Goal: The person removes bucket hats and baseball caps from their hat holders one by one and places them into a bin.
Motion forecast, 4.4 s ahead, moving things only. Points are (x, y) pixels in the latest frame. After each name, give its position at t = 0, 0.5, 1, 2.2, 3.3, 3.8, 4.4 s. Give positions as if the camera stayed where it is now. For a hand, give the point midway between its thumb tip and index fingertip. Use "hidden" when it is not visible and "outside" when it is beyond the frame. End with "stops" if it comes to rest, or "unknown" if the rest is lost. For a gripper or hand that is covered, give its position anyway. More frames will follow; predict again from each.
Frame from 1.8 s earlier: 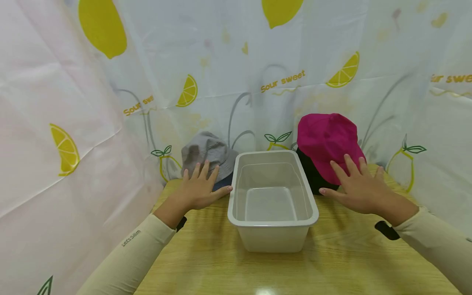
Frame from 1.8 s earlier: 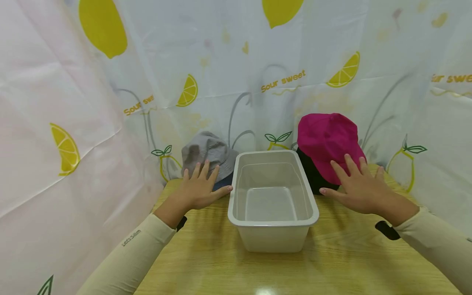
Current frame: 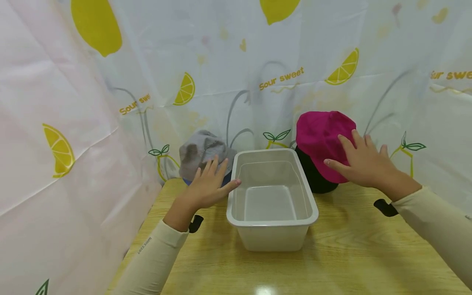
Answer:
right hand: (329, 148) (332, 137) (334, 128) (329, 110) (325, 115) (330, 108) (333, 98)

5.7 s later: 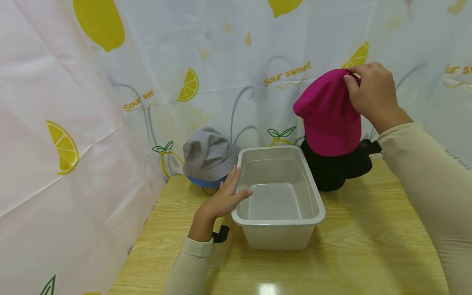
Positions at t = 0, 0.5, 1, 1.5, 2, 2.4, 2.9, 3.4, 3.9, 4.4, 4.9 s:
magenta baseball cap: (330, 111) (324, 108) (313, 113) (301, 121) (289, 128) (281, 135) (275, 147) (274, 155) (274, 162) (274, 170) (273, 179)
right hand: (346, 69) (342, 64) (329, 68) (315, 77) (302, 86) (294, 94) (285, 109) (282, 120) (281, 128) (278, 139) (274, 150)

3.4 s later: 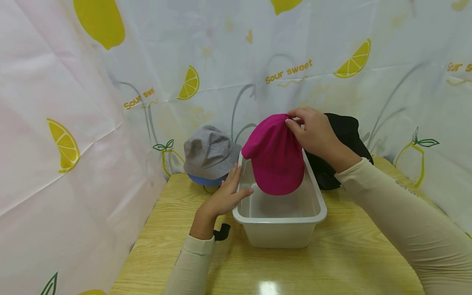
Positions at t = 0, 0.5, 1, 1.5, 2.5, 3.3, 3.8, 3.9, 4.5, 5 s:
magenta baseball cap: (275, 153) (276, 160) (276, 168) (274, 177) (273, 181) (272, 187) (273, 189) stops
right hand: (283, 118) (282, 127) (279, 138) (275, 148) (270, 155) (268, 162) (269, 167) (269, 169) (267, 187) (267, 186)

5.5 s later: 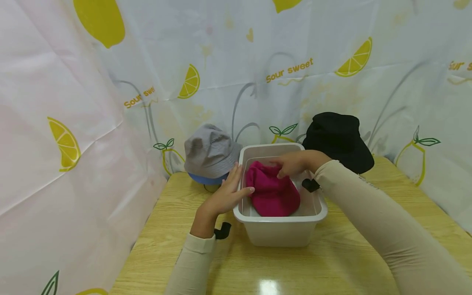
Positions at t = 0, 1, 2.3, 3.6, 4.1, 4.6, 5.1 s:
right hand: (267, 174) (278, 138) (311, 116) (328, 114) (333, 116) stops

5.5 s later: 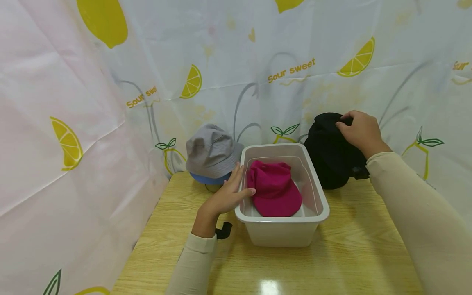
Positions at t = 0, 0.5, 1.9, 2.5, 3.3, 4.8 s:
black bucket hat: (336, 147) (336, 147) (337, 142) (338, 136) (340, 127) (328, 119)
right hand: (337, 120) (337, 122) (340, 113) (344, 105) (349, 96) (348, 85)

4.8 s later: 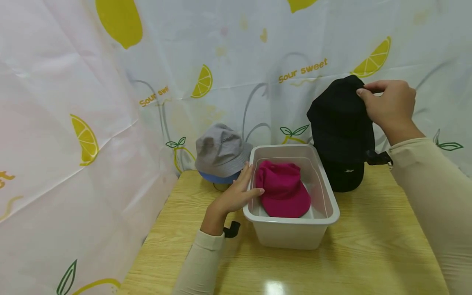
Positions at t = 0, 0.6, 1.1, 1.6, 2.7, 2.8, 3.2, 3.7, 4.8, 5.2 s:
black bucket hat: (340, 120) (334, 124) (331, 126) (322, 131) (299, 140) (297, 141) (290, 147) (288, 157) (286, 168) (285, 172)
right hand: (361, 86) (352, 88) (345, 90) (334, 96) (312, 109) (311, 110) (302, 116) (298, 127) (289, 145) (287, 152)

